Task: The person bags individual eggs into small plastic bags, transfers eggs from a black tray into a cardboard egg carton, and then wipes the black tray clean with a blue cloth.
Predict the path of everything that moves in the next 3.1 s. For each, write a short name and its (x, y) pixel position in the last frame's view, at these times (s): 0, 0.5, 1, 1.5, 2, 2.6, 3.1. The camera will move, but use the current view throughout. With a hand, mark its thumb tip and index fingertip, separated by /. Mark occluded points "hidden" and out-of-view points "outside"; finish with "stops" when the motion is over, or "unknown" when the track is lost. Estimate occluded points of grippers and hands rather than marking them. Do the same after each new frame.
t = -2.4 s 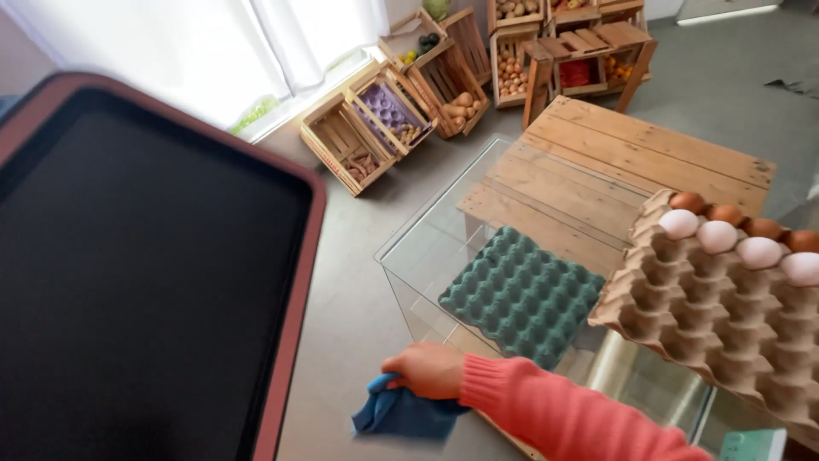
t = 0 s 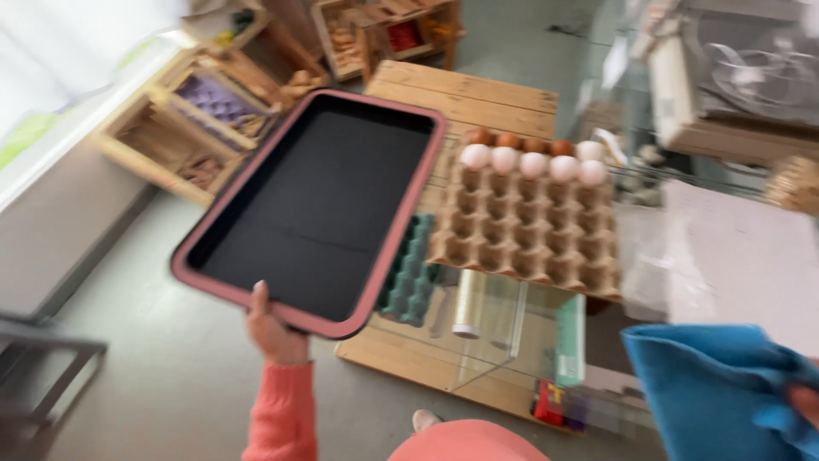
blue cloth: (723, 391) outside outside (785, 256) stops
brown cardboard egg carton with eggs: (529, 215) (529, 215) (529, 215) (529, 215) (524, 215) (514, 212) (511, 218)
right hand: (728, 358)/(710, 343) (810, 345)/(796, 320) (747, 295)/(748, 268) (722, 273)/(730, 241) (587, 306)/(594, 277) (569, 308)/(578, 281) (641, 320)/(639, 315)

